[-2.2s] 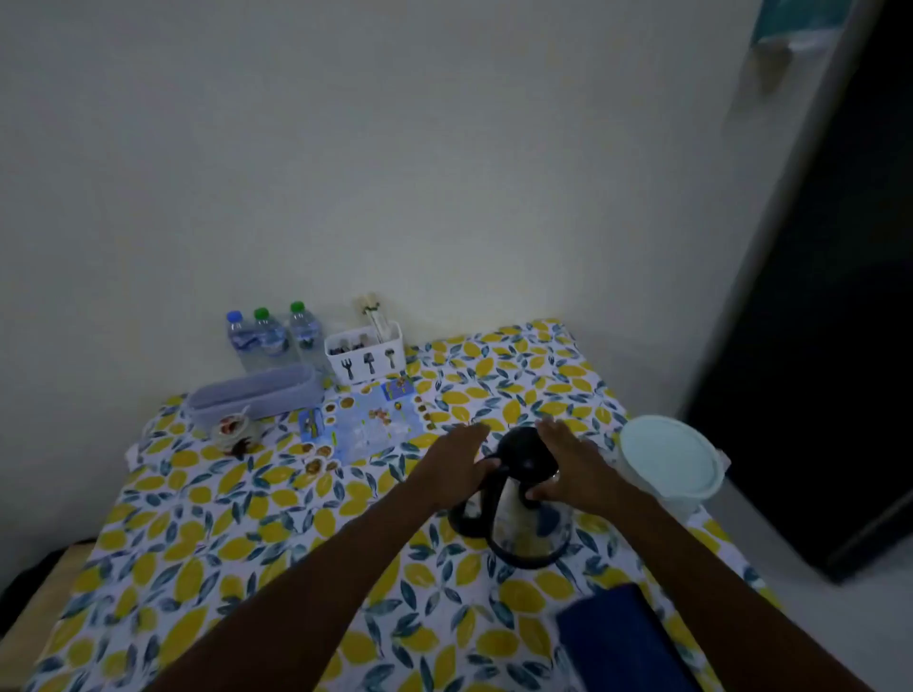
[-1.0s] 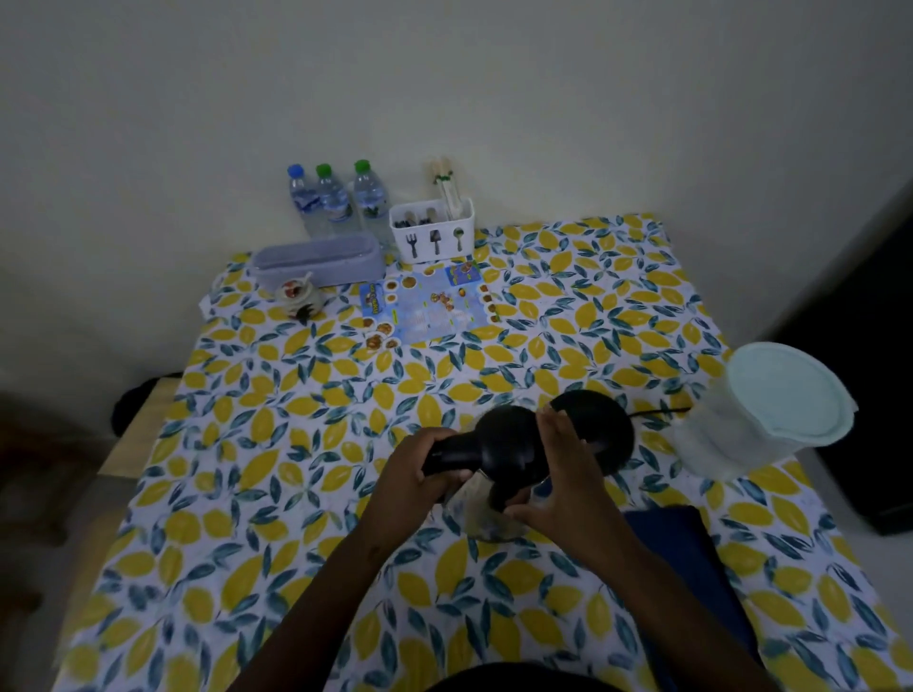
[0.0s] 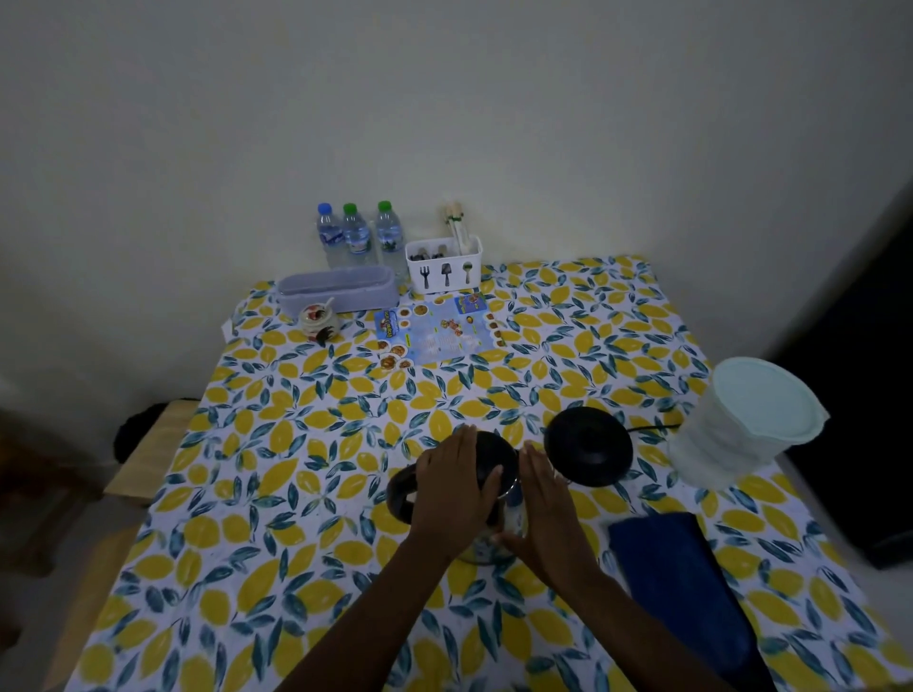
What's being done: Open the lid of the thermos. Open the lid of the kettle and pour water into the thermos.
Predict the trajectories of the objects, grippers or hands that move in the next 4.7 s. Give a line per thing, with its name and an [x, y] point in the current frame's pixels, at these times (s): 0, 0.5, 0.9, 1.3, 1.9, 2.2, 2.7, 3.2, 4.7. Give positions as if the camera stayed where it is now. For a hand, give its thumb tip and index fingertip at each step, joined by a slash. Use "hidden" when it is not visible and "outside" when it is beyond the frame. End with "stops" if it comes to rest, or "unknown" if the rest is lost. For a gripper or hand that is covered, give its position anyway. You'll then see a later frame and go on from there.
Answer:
steel kettle with black hinged lid: [488, 507] [483, 506] [481, 506] [482, 504] [474, 494] stops
clear plastic pitcher with mint lid: [742, 424] [742, 424] [742, 424] [742, 424] [742, 424] [742, 424] [742, 424] [738, 417] [624, 447]
left hand: [495, 462]/[470, 424] [441, 451]/[439, 418] [393, 463]/[412, 445] [356, 469]/[360, 446] [574, 504]/[580, 470] [699, 494]/[702, 460] [818, 433]/[791, 388] [822, 438]/[776, 373] [684, 467]/[655, 380]
right hand: [487, 530]/[526, 450] [490, 533]/[526, 455] [489, 539]/[525, 453] [496, 537]/[527, 462] [614, 557]/[662, 506] [747, 534]/[788, 499] [840, 405]/[826, 403] [795, 394]/[780, 397] [680, 386]/[688, 406]

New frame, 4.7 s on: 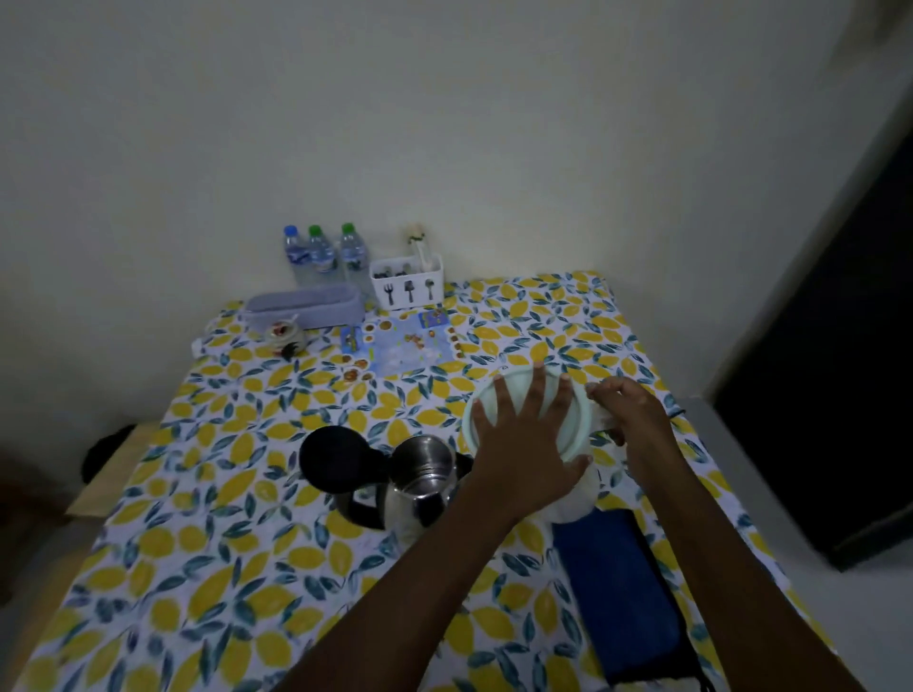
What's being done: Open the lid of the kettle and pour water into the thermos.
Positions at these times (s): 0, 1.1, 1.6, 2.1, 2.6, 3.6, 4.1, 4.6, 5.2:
clear plastic pitcher with mint lid: [542, 439] [510, 426] [512, 429] [510, 429] [510, 428] [511, 432] [552, 442] [643, 435] [667, 418]
left hand: [587, 453]/[561, 375] [514, 410]/[486, 369] [514, 410]/[484, 370] [510, 411]/[478, 369] [508, 410]/[476, 370] [520, 418]/[493, 373] [595, 441]/[580, 390] [683, 453]/[675, 403] [709, 437]/[700, 394]
right hand: [586, 381]/[594, 399] [514, 361]/[527, 369] [513, 361]/[526, 366] [507, 359]/[520, 364] [505, 357]/[518, 362] [524, 366]/[536, 375] [604, 397]/[604, 409] [706, 404]/[708, 411] [727, 390]/[718, 392]

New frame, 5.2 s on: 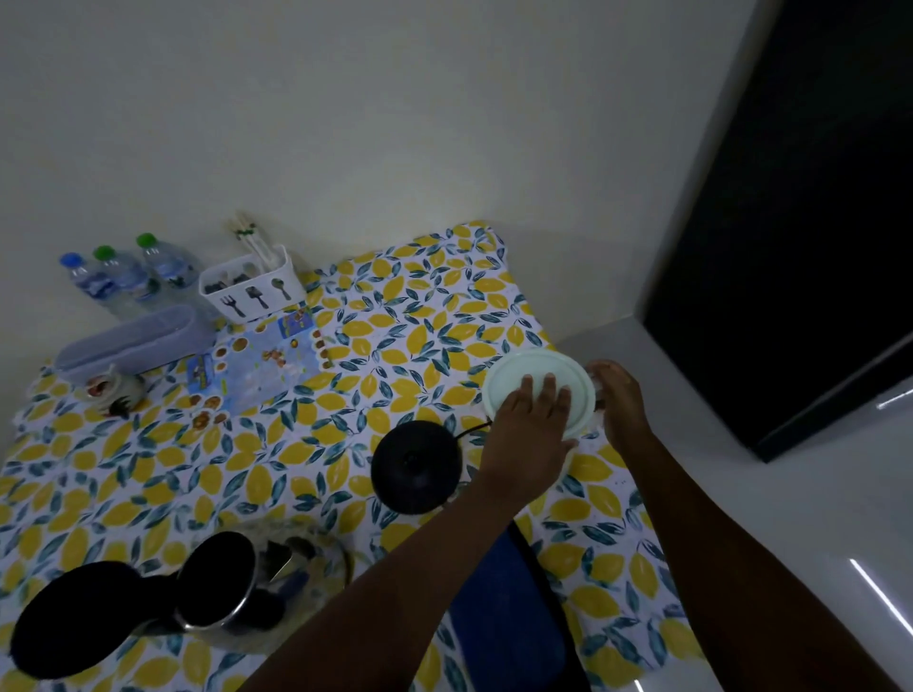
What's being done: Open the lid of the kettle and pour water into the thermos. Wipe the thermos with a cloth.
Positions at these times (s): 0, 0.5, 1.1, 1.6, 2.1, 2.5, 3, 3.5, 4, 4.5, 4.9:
steel kettle with black hinged lid: [250, 582] [250, 582] [250, 582] [262, 590] [243, 609] [266, 597] [252, 583] [252, 583] [252, 583] [270, 589] [277, 585]
dark blue cloth: [511, 614] [511, 614] [511, 614] [511, 614] [511, 614] [511, 614] [511, 614] [508, 618] [464, 597] [302, 540] [308, 525]
left hand: [570, 441]/[557, 388] [572, 460]/[566, 407] [333, 599]/[334, 552] [60, 656]/[17, 617] [190, 611]/[175, 545] [241, 598]/[240, 543] [268, 599]/[286, 560] [393, 623]/[402, 590] [351, 601]/[362, 574] [217, 573]/[201, 535] [217, 576]/[203, 537]
right hand: [593, 370]/[583, 375] [612, 387]/[623, 374] [369, 613]/[398, 533] [241, 647]/[283, 544] [244, 645]/[290, 542] [262, 635]/[293, 542] [313, 633]/[339, 546] [451, 634]/[474, 564] [442, 588]/[440, 552] [272, 520]/[257, 506] [276, 518]/[274, 526]

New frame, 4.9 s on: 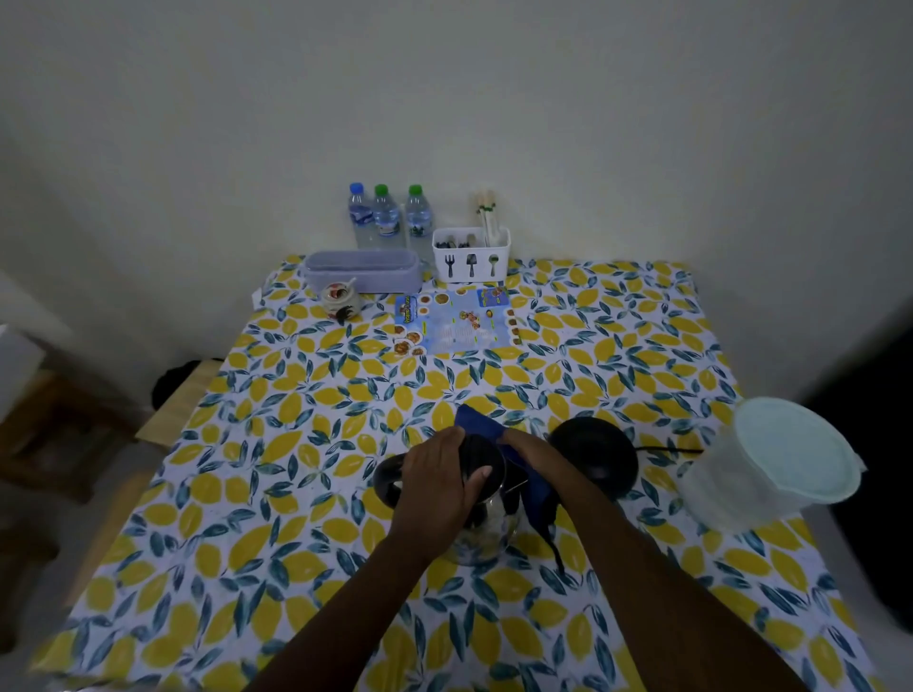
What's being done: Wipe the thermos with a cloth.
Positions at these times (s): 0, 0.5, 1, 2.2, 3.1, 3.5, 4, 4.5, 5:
dark blue cloth: [519, 464] [511, 463] [492, 463] [466, 466] [511, 463] [504, 528] [468, 548] [447, 536] [514, 554]
left hand: [483, 466]/[458, 434] [475, 494]/[456, 434] [445, 485]/[443, 449] [428, 485]/[430, 458] [477, 484]/[474, 427] [479, 481]/[477, 425] [474, 473]/[481, 426] [475, 476]/[481, 428] [474, 476]/[470, 427]
right hand: [501, 445]/[498, 452] [497, 434]/[483, 433] [482, 454]/[470, 418] [459, 450]/[436, 439] [505, 433]/[508, 444] [524, 505]/[513, 506] [450, 540]/[517, 508] [425, 523]/[509, 515] [490, 574]/[534, 531]

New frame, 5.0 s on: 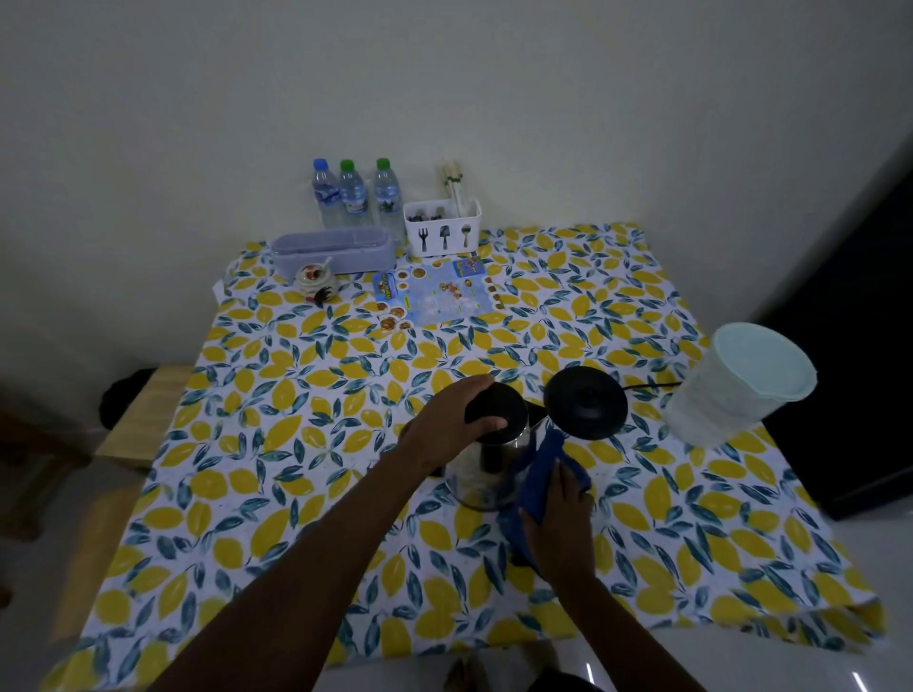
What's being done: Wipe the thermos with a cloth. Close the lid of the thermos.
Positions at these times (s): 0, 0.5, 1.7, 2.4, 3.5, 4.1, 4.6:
steel kettle with black hinged lid: [489, 447] [490, 445] [488, 440] [495, 448] [587, 375] [593, 374] [600, 378]
dark blue cloth: [542, 488] [558, 501] [699, 525] [686, 504] stops
left hand: [504, 419]/[489, 378] [499, 419]/[473, 388] [639, 515]/[631, 474] [481, 430]/[471, 405] [583, 346]/[564, 338] [588, 347]/[569, 343] [590, 348]/[573, 338]
right hand: [519, 512]/[554, 467] [535, 530]/[545, 482] [655, 548]/[670, 514] [530, 454]/[532, 394] [614, 376]/[631, 311] [620, 376]/[632, 311] [626, 375]/[638, 315]

